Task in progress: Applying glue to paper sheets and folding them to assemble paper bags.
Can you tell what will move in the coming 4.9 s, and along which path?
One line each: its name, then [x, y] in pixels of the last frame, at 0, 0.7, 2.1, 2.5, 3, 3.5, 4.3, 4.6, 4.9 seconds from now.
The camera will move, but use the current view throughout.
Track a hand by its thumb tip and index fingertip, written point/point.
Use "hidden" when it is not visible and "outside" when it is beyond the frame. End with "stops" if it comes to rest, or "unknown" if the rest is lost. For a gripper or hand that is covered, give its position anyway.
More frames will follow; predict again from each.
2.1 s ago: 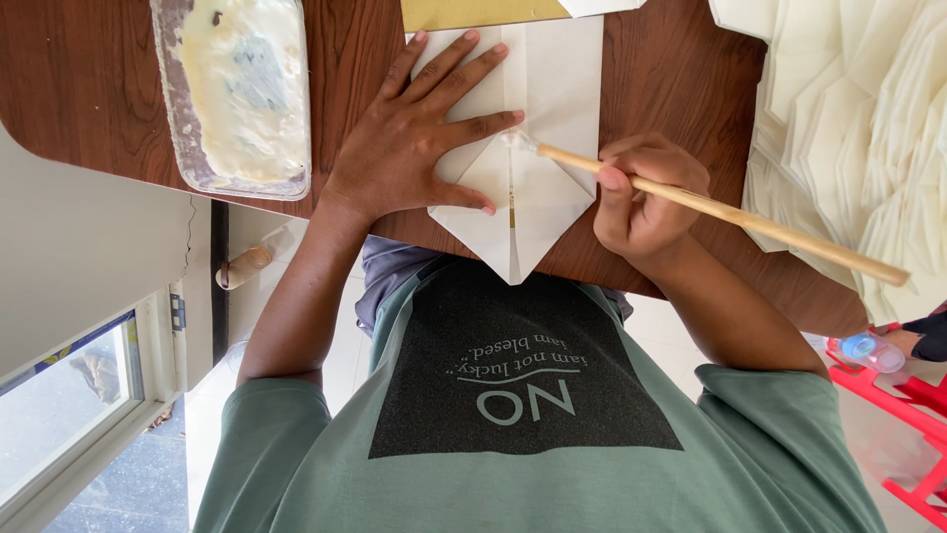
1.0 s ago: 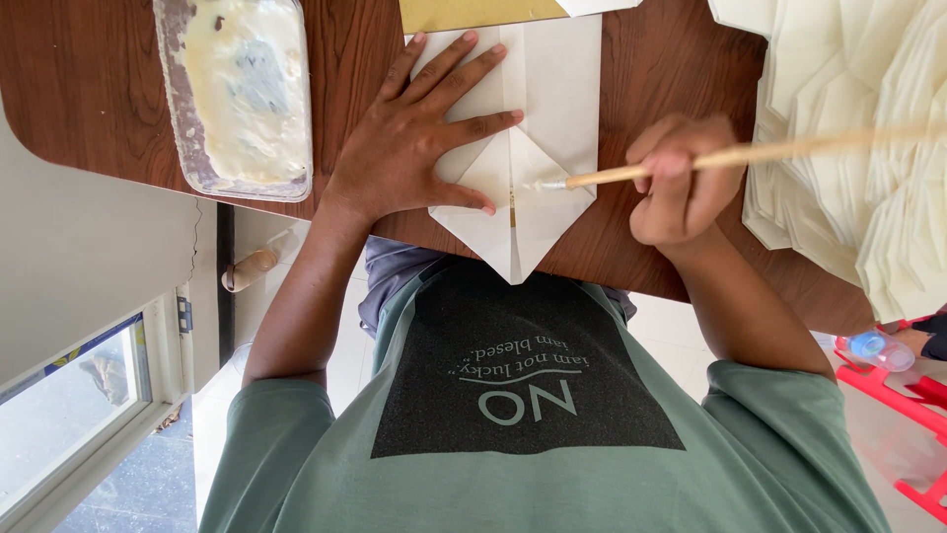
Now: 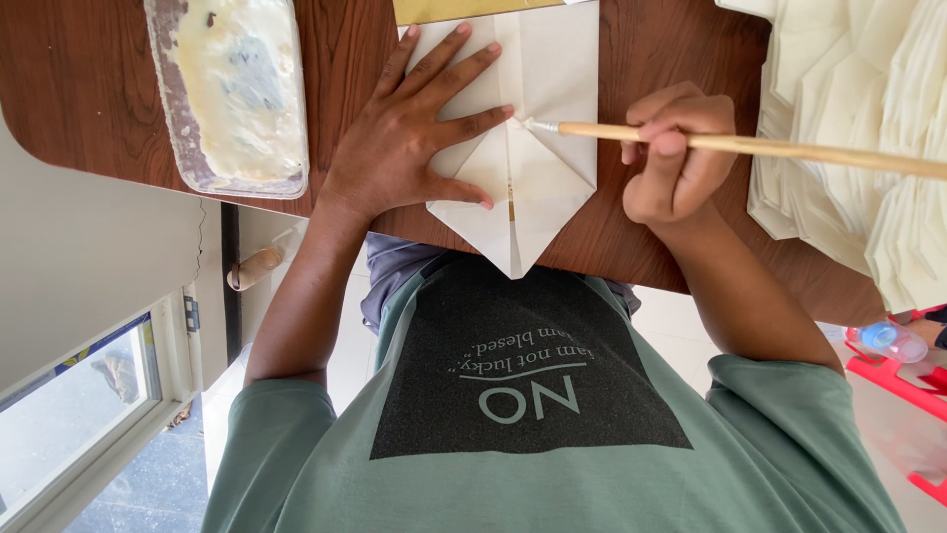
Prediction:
wooden glue brush: [740, 144] [745, 115] [732, 109] [737, 122] [726, 81] [698, 76] [411, 155] [230, 90] [198, 49]
white paper bag with yellow card insert: [527, 116] [525, 114] [522, 115] [522, 114] [521, 113] [522, 116] [491, 103] stops
left hand: [502, 204]/[515, 110] [501, 201]/[511, 102] [498, 207]/[504, 89] [497, 206]/[510, 109] [500, 203]/[504, 115] [502, 205]/[504, 116] [323, 188]/[313, 190] [192, 155]/[191, 160] [152, 128]/[153, 136]
right hand: [670, 133]/[647, 125] [683, 109]/[663, 103] [619, 107]/[613, 115] [719, 115]/[691, 115] [688, 73]/[666, 83] [682, 64]/[664, 76] [436, 146]/[425, 147] outside outside

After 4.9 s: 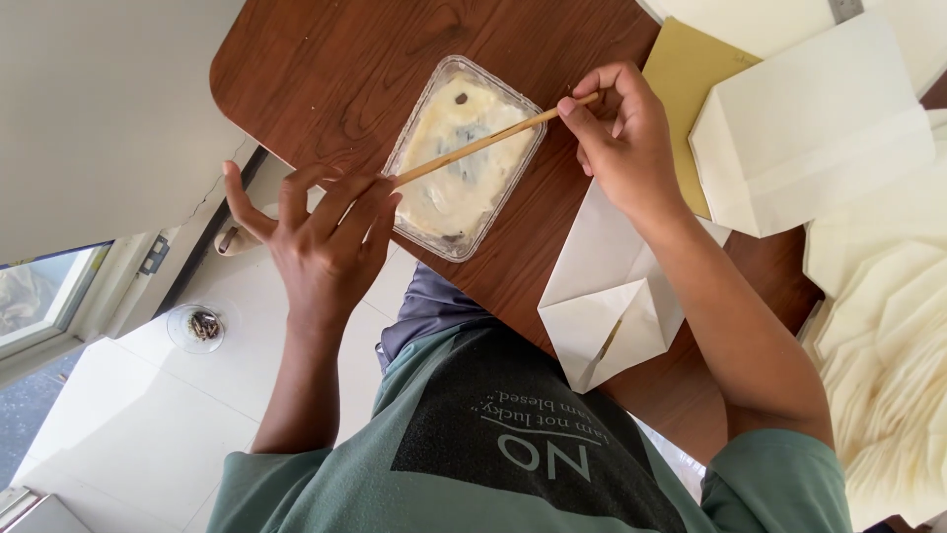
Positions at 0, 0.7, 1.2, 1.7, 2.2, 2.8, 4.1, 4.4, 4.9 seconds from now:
wooden glue brush: [466, 151] [461, 186] stops
white paper bag with yellow card insert: [614, 264] [636, 272] [623, 268] [624, 266] [625, 269] [626, 274] [606, 280] [610, 280] [608, 272]
left hand: [387, 183]/[387, 190] [613, 303]/[602, 287] [602, 304]/[592, 304] [614, 303]/[599, 311] [600, 313]/[603, 318] [602, 325]/[600, 328] [573, 375]/[588, 363] [583, 362]/[579, 361] [575, 347]/[602, 345]
right hand: [563, 99]/[583, 103] [672, 323]/[670, 317] [656, 322]/[664, 324] [652, 317]/[656, 318] [644, 339]/[652, 325] [640, 355]/[624, 353] [608, 380]/[613, 389] [614, 376]/[626, 386] [622, 351]/[624, 352]

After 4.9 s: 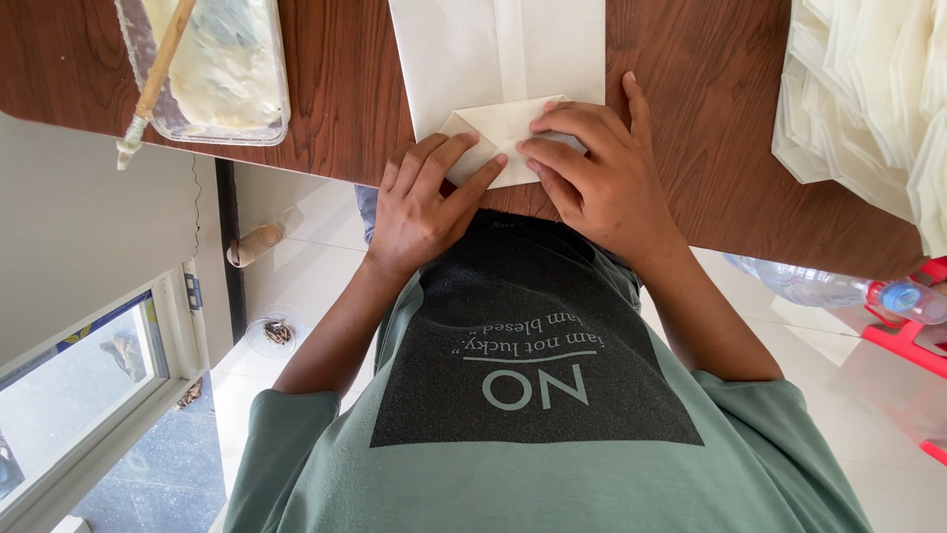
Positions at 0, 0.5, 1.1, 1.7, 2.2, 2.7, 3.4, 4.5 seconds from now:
wooden glue brush: [173, 36] [173, 36] [173, 36] [173, 36] [278, 21] outside [304, 26] [595, 18]
white paper bag with yellow card insert: [502, 71] [498, 67] [503, 60] [510, 13] outside stops
left hand: [478, 176]/[502, 156] [463, 171]/[496, 149] [491, 178]/[479, 132] [172, 73]/[146, 52] [215, 26]/[144, 21] [299, 125]/[96, 82] [306, 122]/[150, 94] [374, 161]/[365, 130]
right hand: [529, 151]/[525, 149] [535, 137]/[512, 124] [514, 188]/[528, 127] [543, 111]/[541, 109] [321, 101]/outside outside [242, 29]/[273, 28] outside/[596, 16]

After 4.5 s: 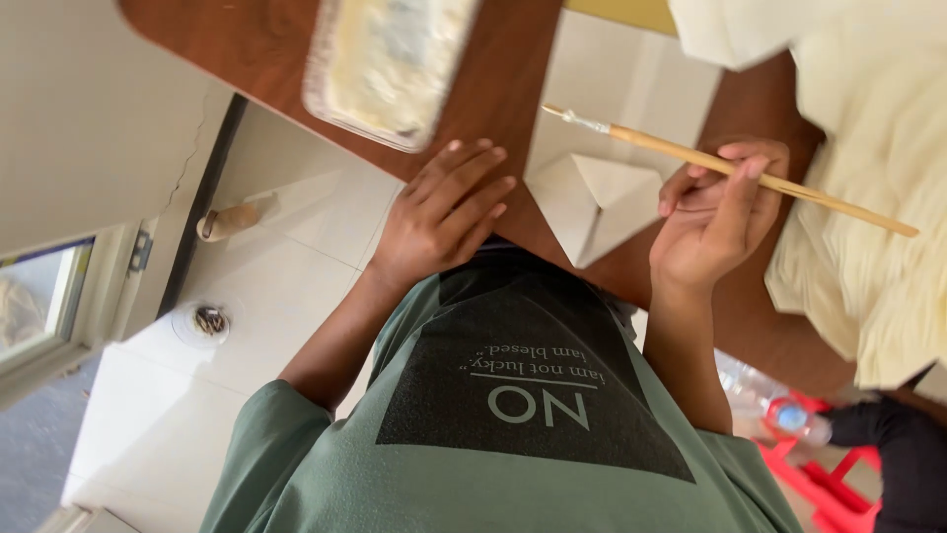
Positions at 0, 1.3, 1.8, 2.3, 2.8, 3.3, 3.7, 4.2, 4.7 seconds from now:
wooden glue brush: [725, 167] [731, 336] [751, 327] [748, 318] [735, 341] [729, 361] [771, 282] [705, 370] [744, 348]
white paper bag with yellow card insert: [618, 121] [604, 156] [606, 157] [606, 160] [608, 158] [609, 159] [608, 163] [612, 158] [615, 157]
left hand: [503, 204]/[512, 179] [564, 211]/[581, 178] stops
right hand: [760, 165]/[723, 165] [676, 310]/[654, 290] [686, 305]/[663, 290] [679, 297]/[655, 283] [677, 315]/[654, 297] [687, 330]/[671, 304] [768, 268]/[729, 265] [674, 348]/[659, 319] [699, 324]/[665, 302]

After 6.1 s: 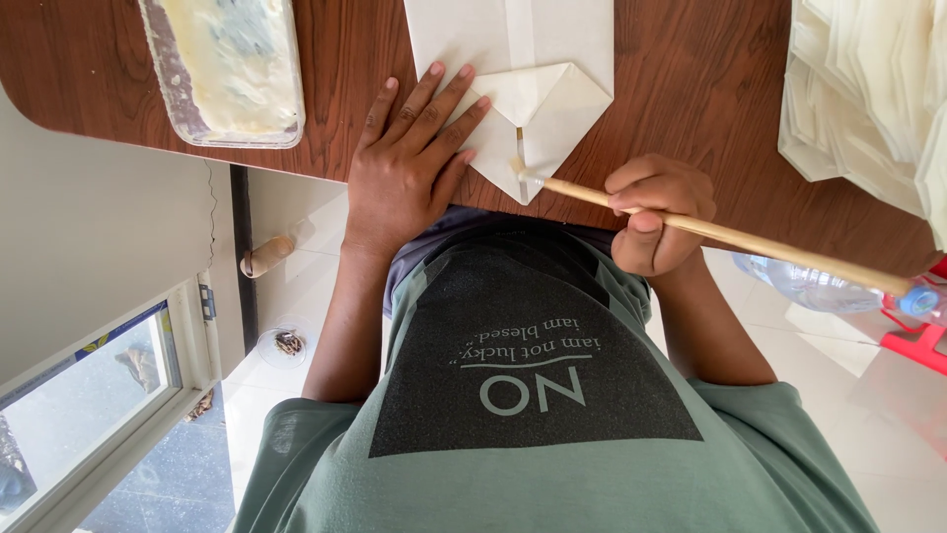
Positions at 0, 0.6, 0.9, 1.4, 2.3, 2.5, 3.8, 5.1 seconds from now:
wooden glue brush: [710, 230] [727, 196] [716, 171] [400, 121] [202, 19] [199, 32] stops
white paper bag with yellow card insert: [513, 65] [515, 69] [503, 62] [426, 15] [426, 15] [426, 15] [515, 58] [517, 28]
left hand: [472, 144]/[488, 98] [463, 140]/[488, 96] [450, 149]/[464, 93] [311, 169]/[300, 171] [177, 109]/[169, 107] [281, 146]/[283, 142] [502, 179]/[485, 136] [483, 149]/[524, 116]
right hand: [643, 215]/[618, 197] [646, 194]/[613, 194] [690, 161]/[659, 166] [418, 100]/[417, 91] outside outside [536, 191]/[543, 190] [549, 150]/[536, 122]

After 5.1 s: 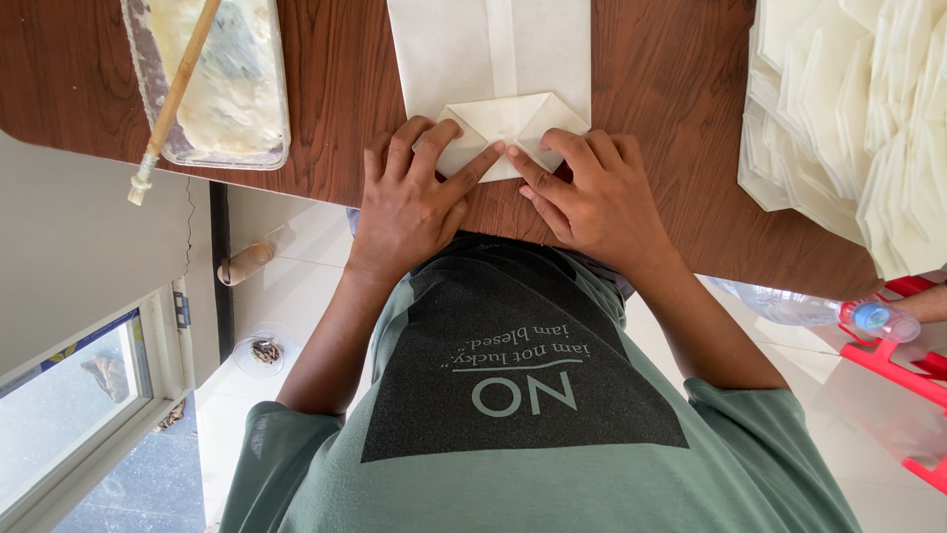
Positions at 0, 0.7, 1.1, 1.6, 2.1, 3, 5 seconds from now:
white paper bag with yellow card insert: [494, 71] [494, 80] [491, 81] [489, 93] [487, 117] [571, 151] [682, 93]
left hand: [462, 178]/[501, 150] [459, 188]/[490, 136] [487, 155]/[483, 136] [475, 186]/[471, 160] [466, 232]/[478, 225] [442, 211]/[448, 203] unknown
right hand: [524, 182]/[511, 155] [524, 215]/[527, 158] [514, 150]/[530, 146] [507, 181]/[520, 175] [554, 216]/[563, 231] [560, 271]/[544, 294] [621, 236]/[613, 269]

